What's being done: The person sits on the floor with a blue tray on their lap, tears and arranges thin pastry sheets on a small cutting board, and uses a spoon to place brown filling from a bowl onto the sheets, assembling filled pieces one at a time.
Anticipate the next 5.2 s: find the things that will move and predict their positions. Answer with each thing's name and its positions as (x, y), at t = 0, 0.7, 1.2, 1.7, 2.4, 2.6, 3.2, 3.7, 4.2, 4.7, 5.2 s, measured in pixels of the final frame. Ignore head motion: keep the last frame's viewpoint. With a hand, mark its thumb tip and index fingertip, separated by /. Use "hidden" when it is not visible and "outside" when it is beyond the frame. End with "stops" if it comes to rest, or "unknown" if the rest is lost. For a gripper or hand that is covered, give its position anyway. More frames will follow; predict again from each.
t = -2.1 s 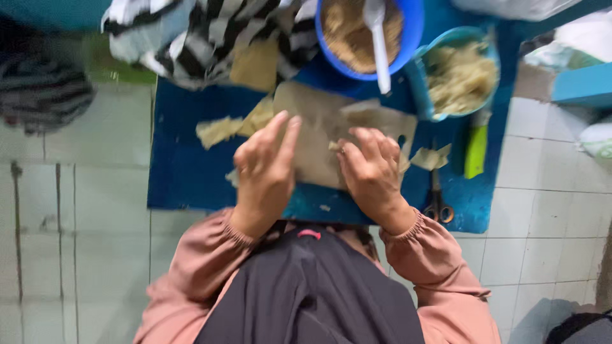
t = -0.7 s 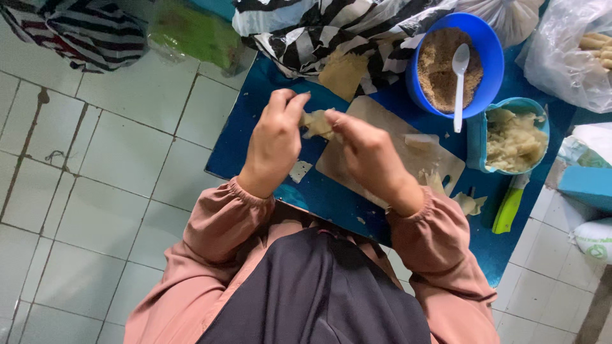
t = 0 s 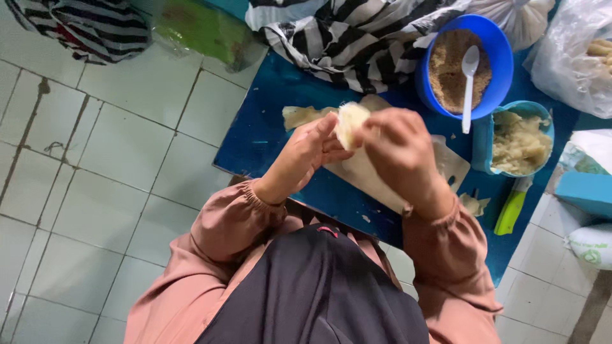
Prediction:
triangular pastry wrapper: (351, 124) (383, 177) (392, 185) (375, 181) (385, 165) (383, 165) (383, 165) (387, 167) (390, 176) (393, 174) (385, 169)
left hand: (329, 118)/(351, 118) (376, 186)/(378, 175) (361, 178)/(364, 178) (376, 179)/(372, 168) (372, 167)/(373, 150) (344, 181)/(343, 172) (366, 182)/(369, 176) (369, 184)/(379, 175) (365, 183)/(380, 174) (370, 178)/(382, 169) (371, 181)/(379, 173)
right hand: (369, 143)/(362, 136) (379, 188)/(392, 181) (428, 190)/(425, 186) (446, 198)/(458, 190) (402, 165)/(407, 160) (411, 169)/(413, 162) (375, 185)/(374, 183) (380, 181)/(389, 181) (474, 183)/(481, 174) (476, 186)/(493, 186) (403, 181)/(398, 149)

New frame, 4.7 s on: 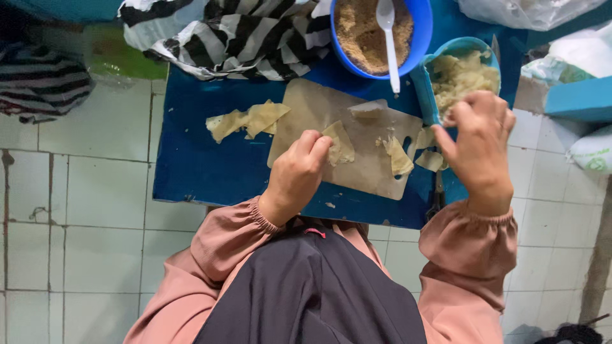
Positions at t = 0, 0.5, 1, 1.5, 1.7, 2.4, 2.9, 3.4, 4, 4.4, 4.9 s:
white plastic spoon: (390, 42) (390, 42) (390, 42) (390, 42) (401, 44) (418, 44) (382, 150) (360, 165) (376, 29) stops
left hand: (321, 153)/(328, 141) (324, 156)/(328, 146) (320, 150)/(323, 137) (323, 146)/(314, 133) (326, 148)/(318, 132) (321, 152)/(324, 136) (319, 152)/(319, 132) (321, 153)/(324, 134) (332, 155)/(328, 148) (331, 156)/(327, 141) (317, 163)/(324, 154)
right hand: (434, 130)/(449, 125) (355, 148)/(338, 116) (437, 151)/(445, 115) (384, 86)/(410, 61) (409, 70)/(413, 57) (453, 26)/(437, 35) (408, 144)/(395, 146) (367, 184)/(368, 180) (349, 153)/(360, 153) (349, 153)/(356, 142) (336, 169)/(337, 155)

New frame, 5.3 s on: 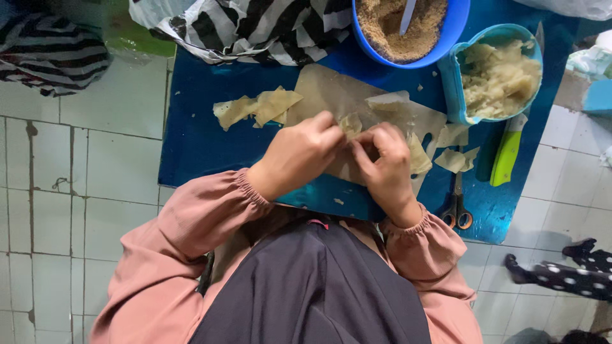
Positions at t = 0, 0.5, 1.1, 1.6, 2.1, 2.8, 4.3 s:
triangular pastry wrapper: (350, 127) (351, 128) (356, 134) (351, 125) (349, 145) (346, 131) hidden
long ragged pastry scraps: (256, 107) (256, 107) (256, 107) (256, 107) (256, 107) (256, 107) (272, 91)
left hand: (334, 147)/(333, 142) (329, 143)/(332, 138) (343, 142)/(349, 130) (334, 139)/(338, 127) (331, 154)/(337, 142) (300, 133)/(313, 97) (246, 91)/(247, 62)
right hand: (353, 144)/(359, 143) (352, 148)/(357, 142) (355, 148)/(361, 136) (354, 136)/(356, 128) (355, 157)/(356, 148) (347, 142)/(350, 129) (314, 76)/(312, 67)

